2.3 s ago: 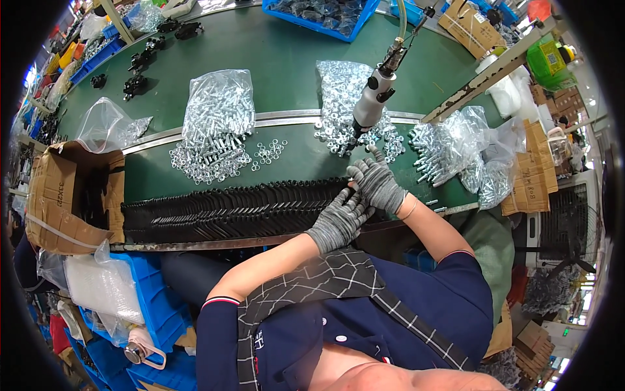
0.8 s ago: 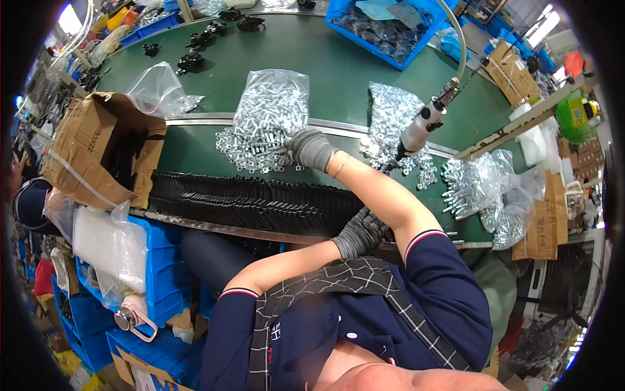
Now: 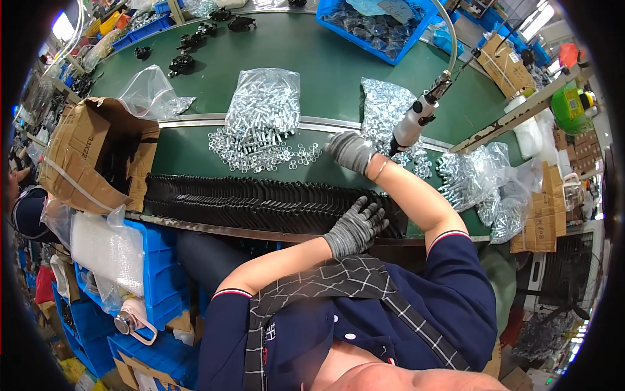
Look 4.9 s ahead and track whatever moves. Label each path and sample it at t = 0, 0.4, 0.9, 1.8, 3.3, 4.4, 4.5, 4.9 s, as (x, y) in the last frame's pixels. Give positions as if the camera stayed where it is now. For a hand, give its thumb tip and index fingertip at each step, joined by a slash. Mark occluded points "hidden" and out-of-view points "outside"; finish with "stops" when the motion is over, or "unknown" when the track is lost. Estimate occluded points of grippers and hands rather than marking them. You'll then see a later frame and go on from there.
silver bolt: (327, 147) (356, 160) (382, 188) hidden hidden hidden hidden hidden
silver bolt: hidden hidden hidden hidden (280, 132) (317, 146) (322, 148) (343, 162)
right hand: (333, 148)/(331, 146) (358, 163)/(358, 158) (385, 194)/(385, 188) (378, 190)/(380, 182) (292, 143)/(286, 138) (323, 147)/(317, 144) (327, 148)/(323, 145) (333, 147)/(332, 146)

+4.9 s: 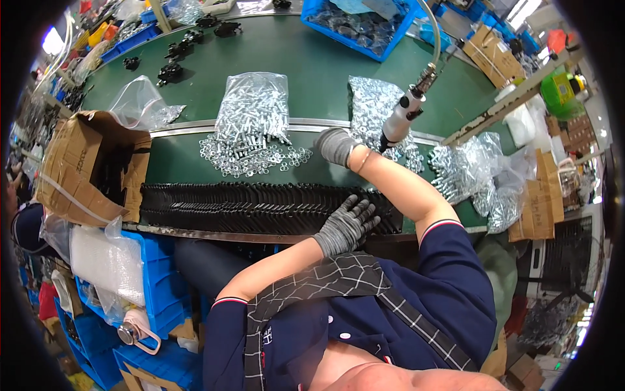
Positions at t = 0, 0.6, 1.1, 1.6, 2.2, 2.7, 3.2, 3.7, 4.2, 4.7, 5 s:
silver bolt: (332, 162) (365, 184) hidden hidden hidden hidden hidden hidden hidden hidden hidden
silver bolt: hidden hidden hidden hidden hidden hidden (286, 149) (308, 152) (310, 152) (355, 186) hidden
left hand: (364, 236)/(377, 216) (367, 235)/(381, 214) (372, 231)/(386, 211) (383, 226)/(396, 205) (373, 230)/(384, 209) (364, 241)/(377, 219) (365, 243)/(376, 218) (362, 245)/(372, 220) (365, 240)/(375, 218) (362, 239)/(372, 216) (365, 241)/(373, 221)
right hand: (322, 148)/(321, 147) (367, 184)/(367, 182) (371, 189)/(371, 183) (377, 185)/(378, 171) (365, 186)/(369, 175) (355, 195)/(363, 183) (287, 147)/(293, 142) (309, 154)/(307, 149) (322, 154)/(319, 150) (357, 190)/(357, 185) (361, 194)/(358, 190)

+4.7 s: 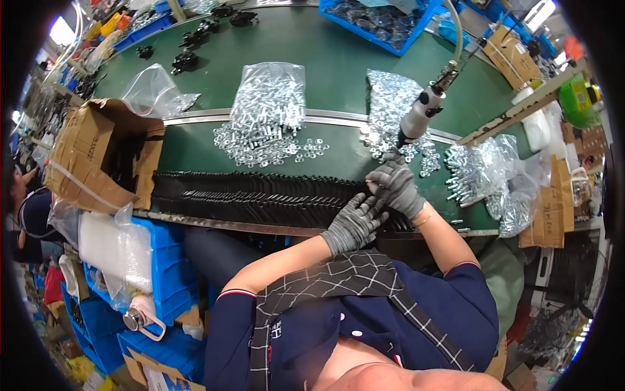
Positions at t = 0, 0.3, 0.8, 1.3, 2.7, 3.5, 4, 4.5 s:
silver bolt: hidden hidden hidden hidden (304, 141) (352, 155) (366, 184) hidden
left hand: (374, 235)/(384, 212) (376, 237)/(385, 217) (366, 288)/(379, 269) (367, 292)/(378, 274) (363, 245)/(375, 219) (369, 233)/(378, 211) (371, 230)/(381, 208) (372, 229)/(383, 207)
right hand: (371, 185)/(370, 180) (374, 189)/(371, 185) (364, 242)/(363, 239) (363, 239)/(369, 232) (307, 146)/(304, 142) (356, 167)/(357, 161) (368, 186)/(367, 181) (365, 187)/(367, 173)

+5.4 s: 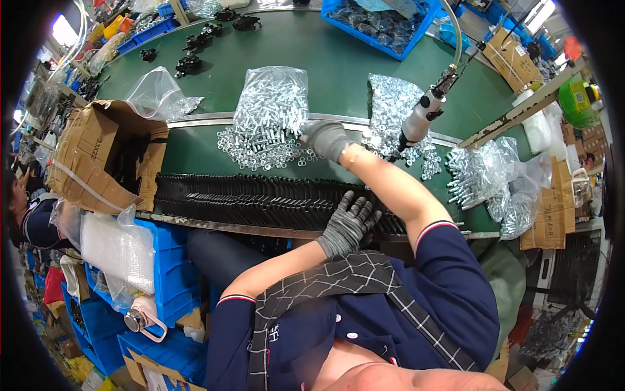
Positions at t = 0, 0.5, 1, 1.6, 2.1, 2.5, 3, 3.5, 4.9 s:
silver bolt: (302, 135) (327, 135) (330, 144) (363, 181) hidden hidden hidden hidden hidden
silver bolt: hidden (310, 134) (310, 134) (310, 134) (310, 134) (310, 134) (310, 134) (312, 133) (358, 184)
right hand: (300, 144)/(310, 136) (323, 137)/(326, 135) (336, 148)/(337, 145) (367, 186)/(366, 179) (365, 189)/(365, 181) (363, 192)/(364, 178) (357, 189)/(359, 172) (313, 138)/(318, 129) (361, 190)/(361, 184)

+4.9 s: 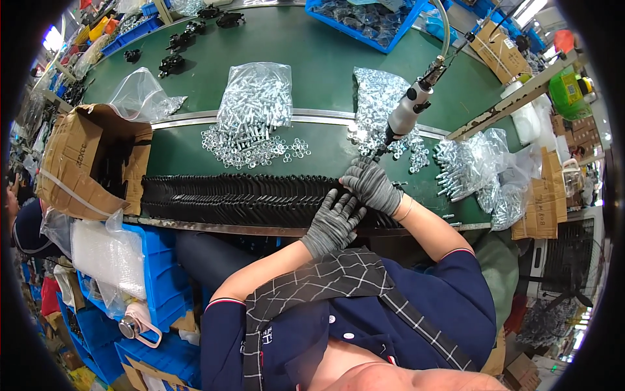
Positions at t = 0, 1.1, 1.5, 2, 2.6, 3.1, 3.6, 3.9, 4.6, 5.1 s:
silver bolt: hidden hidden hidden (265, 125) (303, 151) (316, 154) (330, 163) (335, 181) hidden hidden
right hand: (346, 187)/(345, 180) (340, 189)/(341, 172) (339, 187)/(341, 172) (273, 133)/(270, 128) (310, 154)/(309, 152) (325, 159)/(322, 156) (334, 171)/(334, 165) (338, 187)/(338, 179) (338, 188)/(339, 175) (327, 185)/(329, 168)

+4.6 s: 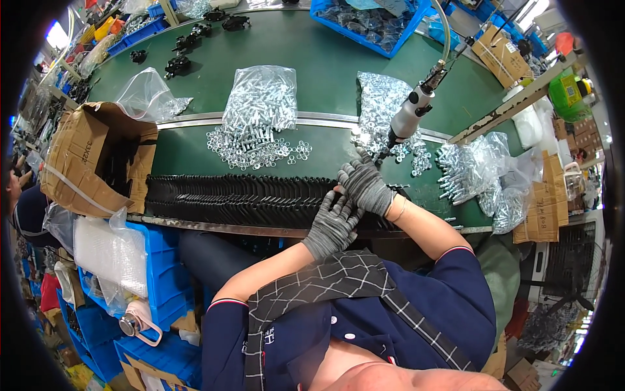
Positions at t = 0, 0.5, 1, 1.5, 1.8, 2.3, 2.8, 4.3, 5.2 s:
silver bolt: hidden hidden (262, 135) (312, 146) (324, 151) (322, 155) (320, 146) hidden hidden
left hand: (353, 232)/(360, 207) (350, 233)/(356, 207) (346, 232)/(348, 204) (348, 236)/(352, 212) unknown
right hand: (341, 188)/(342, 175) (330, 185)/(332, 168) (270, 138)/(268, 137) (315, 147)/(312, 144) (325, 151)/(324, 147) (322, 156)/(322, 151) (326, 160)/(325, 155) (329, 186)/(331, 170) (310, 162)/(308, 150)

